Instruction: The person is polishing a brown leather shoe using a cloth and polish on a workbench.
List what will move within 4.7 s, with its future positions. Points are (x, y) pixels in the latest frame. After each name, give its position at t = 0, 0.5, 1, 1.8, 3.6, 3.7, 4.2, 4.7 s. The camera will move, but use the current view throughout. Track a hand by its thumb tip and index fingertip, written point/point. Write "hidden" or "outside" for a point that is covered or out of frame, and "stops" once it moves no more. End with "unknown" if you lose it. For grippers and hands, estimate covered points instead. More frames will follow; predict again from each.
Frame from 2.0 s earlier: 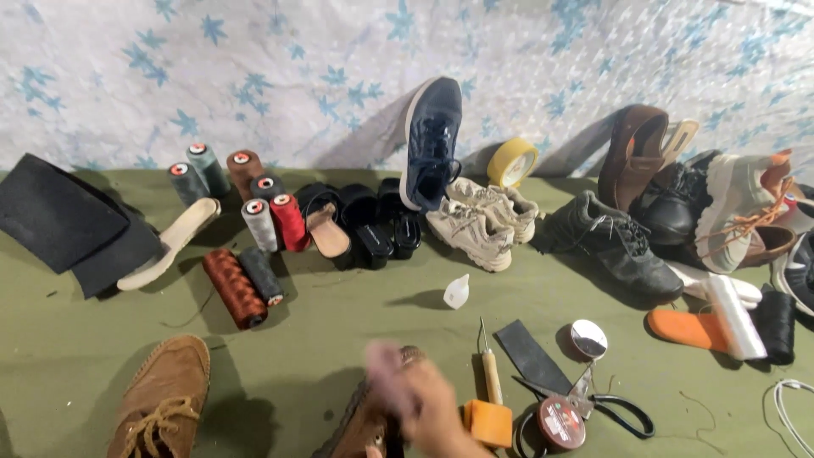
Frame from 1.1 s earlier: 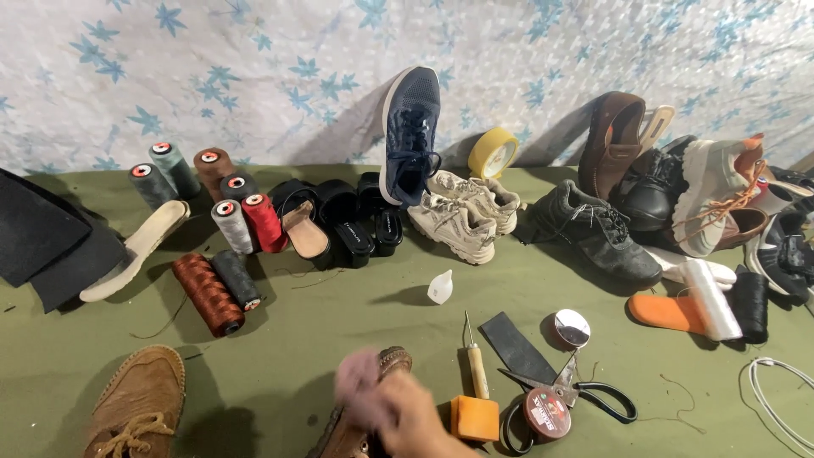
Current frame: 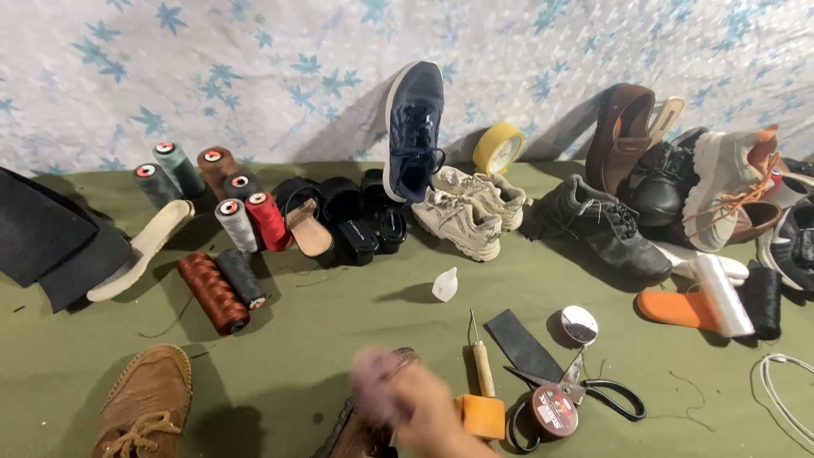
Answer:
brown leather shoe without laces: hidden hidden (338, 442) (310, 422) hidden (327, 439) (347, 426) (345, 425)
pink polishing cloth: (376, 384) (360, 401) (385, 374) (383, 375) (354, 407) (350, 415) (376, 382) (393, 362)
right hand: (392, 396)/(395, 410) (377, 415)/(368, 396) (400, 406)/(388, 392) (402, 397)/(388, 377) (371, 416)/(364, 415) (357, 424)/(350, 416) (388, 390)/(384, 395) (399, 375)/(395, 376)

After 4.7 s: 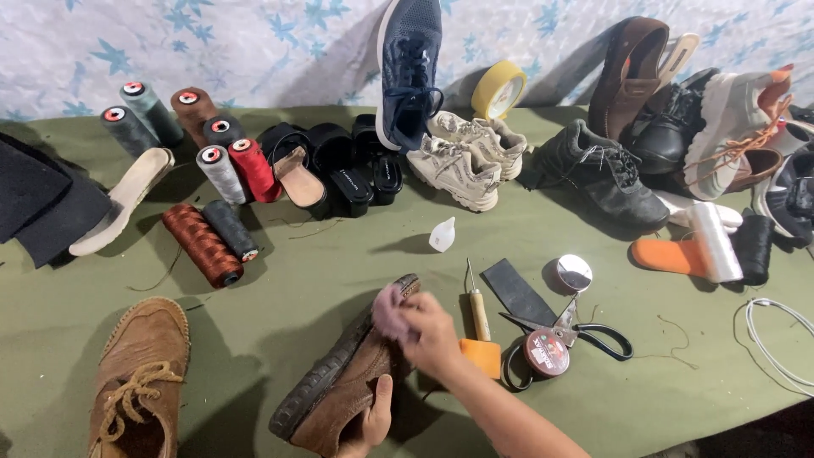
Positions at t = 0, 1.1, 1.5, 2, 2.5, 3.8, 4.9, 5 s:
brown leather shoe without laces: (346, 371) (346, 373) (345, 371) (361, 371) (373, 369) (369, 369) (375, 356) (370, 358)
pink polishing cloth: (392, 312) (401, 307) (409, 295) (401, 299) (398, 305) (400, 306) (345, 427) (344, 440)
left hand: (390, 375)/(380, 347) (390, 377)/(379, 350) (399, 381)/(388, 350) (356, 446)/(312, 386) (368, 438)/(331, 390) (365, 450)/(319, 389) (328, 438)/(324, 393) (333, 440)/(321, 391)
right hand: (398, 325)/(394, 325) (402, 324)/(399, 321) (419, 313)/(410, 304) (410, 320)/(407, 317) (414, 329)/(405, 327) (414, 320)/(411, 313) (353, 429)/(351, 424) (357, 450)/(360, 449)

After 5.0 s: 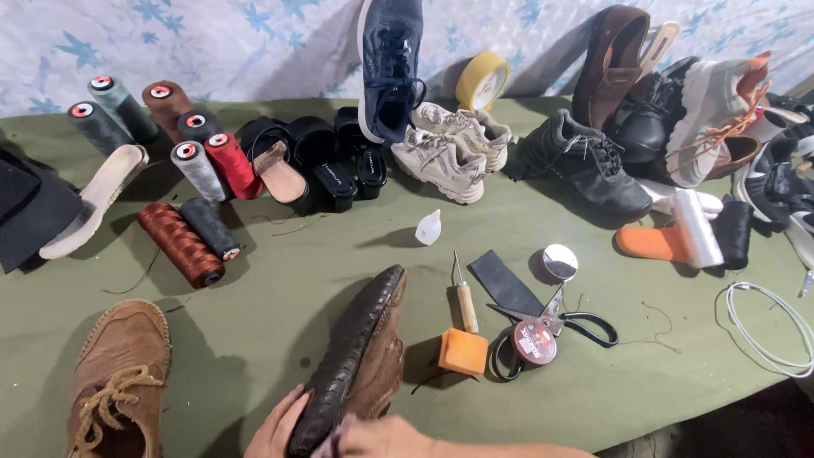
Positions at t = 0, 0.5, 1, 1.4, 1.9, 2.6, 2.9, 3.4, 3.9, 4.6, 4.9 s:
brown leather shoe without laces: (359, 356) (362, 356) (366, 340) (357, 362) (356, 369) (355, 356) (315, 354) (360, 358) (341, 363) (320, 346) (288, 307)
pink polishing cloth: (333, 441) (345, 419) (352, 379) (383, 312) (395, 299) outside (391, 328) (402, 313) (371, 330) (376, 340) (331, 339)
left hand: (323, 440)/(310, 392) (324, 443)/(313, 395) (316, 421)/(320, 388) (322, 430)/(316, 388) (343, 453)/(308, 389) (335, 450)/(297, 389) (286, 417)/(280, 409) (370, 425)/(313, 324) (391, 387)/(326, 314) (317, 356)/(286, 295) (262, 317)/(240, 278)
right hand: (346, 451)/(350, 449) (358, 424)/(358, 422) (364, 389)/(362, 384) (388, 329)/(396, 332) (398, 313)/(404, 320) outside (391, 346)/(401, 353) (396, 330)/(384, 313) (392, 353)/(356, 314) (396, 381)/(367, 307) (355, 428)/(315, 391)

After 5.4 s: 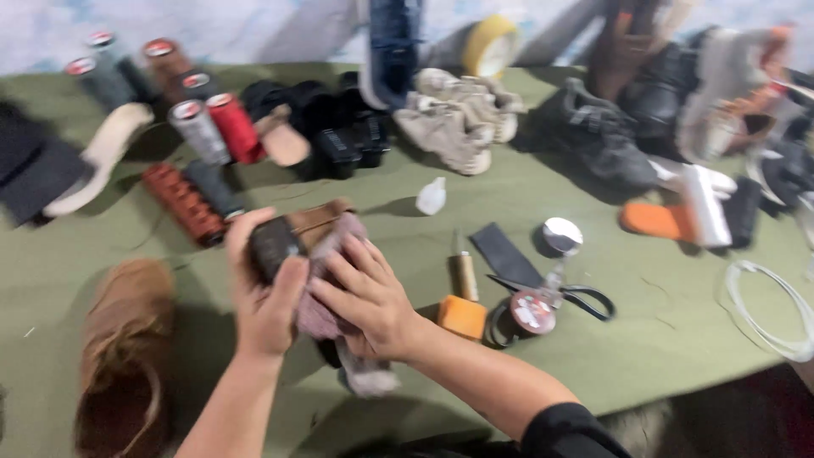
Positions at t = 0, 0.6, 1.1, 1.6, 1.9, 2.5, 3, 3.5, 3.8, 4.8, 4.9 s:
brown leather shoe without laces: (303, 254) (309, 275) (303, 275) (290, 280) (261, 280) (289, 279) (298, 294) (294, 307) (343, 306) (284, 321) (281, 319)
pink polishing cloth: (333, 286) (401, 291) (342, 261) (366, 327) (338, 320) (357, 303) (376, 310) (384, 328) (402, 301) (363, 330) (368, 312)
left hand: (292, 252)/(262, 217) (275, 252)/(254, 207) (305, 264)/(281, 216) (287, 268)/(236, 236) (254, 268)/(206, 244) (282, 291)/(233, 251) (290, 315)/(233, 256) (291, 329)/(217, 270) (366, 349)/(278, 287) (265, 347)/(223, 305) (265, 344)/(238, 317)
right hand: (339, 323)/(317, 288) (419, 308)/(405, 315) (334, 323)/(316, 288) (369, 378)/(361, 362) (325, 367)/(318, 349) (353, 363)/(337, 340) (376, 363)/(358, 338) (366, 363)/(365, 357) (381, 327)/(405, 283) (365, 327)/(368, 335) (373, 314)/(373, 321)

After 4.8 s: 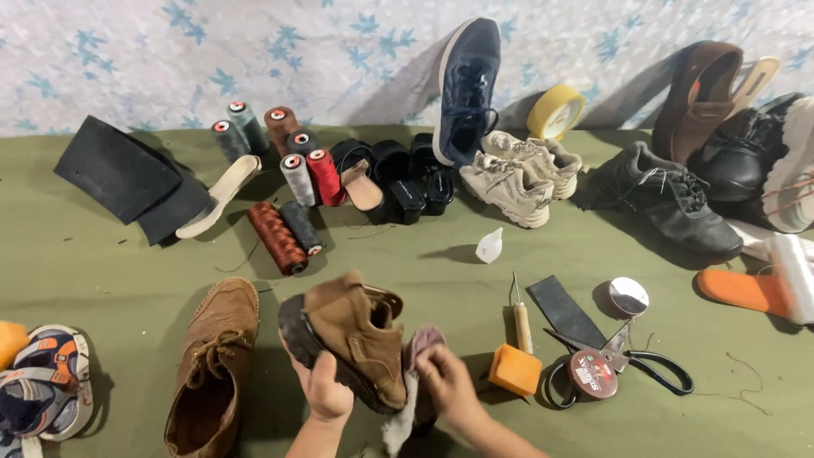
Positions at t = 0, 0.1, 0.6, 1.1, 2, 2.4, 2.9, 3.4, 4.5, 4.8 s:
brown leather shoe without laces: (350, 341) (347, 339) (360, 331) (381, 323) (389, 329) (378, 331) (367, 331) (390, 329) (389, 356) (390, 317)
pink polishing cloth: (417, 363) (424, 345) (429, 356) (432, 318) (475, 316) (432, 305) (410, 292) (420, 273) (421, 312) (435, 301)
left hand: (332, 361)/(303, 319) (332, 359)/(313, 332) (344, 341)/(302, 298) (361, 367)/(333, 315) (414, 356)/(384, 324) (403, 345)/(372, 324) (370, 337)/(356, 303) (424, 364)/(397, 304) (407, 392)/(381, 338) (418, 343)/(383, 278)
right hand: (419, 360)/(421, 369) (428, 347)/(427, 354) (414, 397)/(421, 387) (417, 385)/(420, 360) (476, 318)/(464, 299) (441, 355)/(432, 331) (416, 354)/(404, 324) (433, 342)/(416, 304) (438, 327)/(435, 348) (447, 341)/(435, 353)

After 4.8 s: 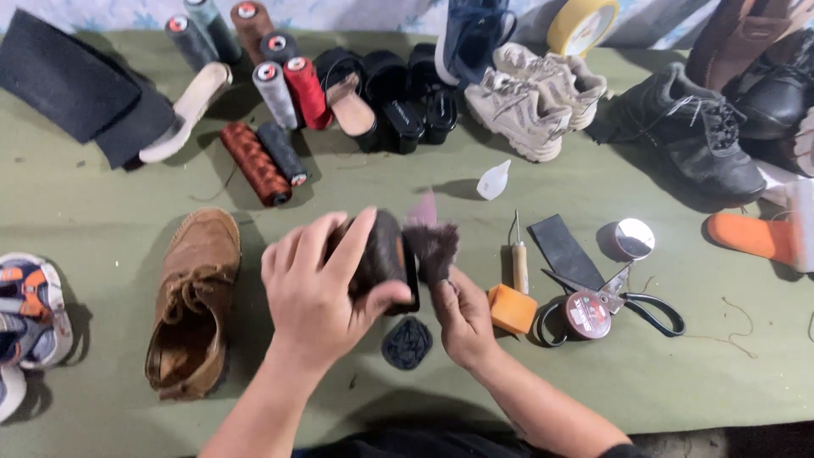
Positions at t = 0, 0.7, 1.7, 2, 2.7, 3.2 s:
brown leather shoe without laces: (379, 261) (416, 233) (412, 268) (407, 302) (394, 274) (345, 267)
pink polishing cloth: (431, 242) (466, 271) (447, 313) (430, 231) (490, 233) (474, 282)
left hand: (410, 295)/(371, 218) (439, 246)/(421, 188) (383, 264)/(392, 228) (405, 298)/(408, 270) (409, 303)/(406, 260) (345, 358)/(355, 362)
right hand: (442, 286)/(428, 297) (416, 290)/(411, 272) (428, 286)/(398, 271) (429, 286)/(405, 269) (492, 259)/(478, 251) (472, 309)/(466, 302)

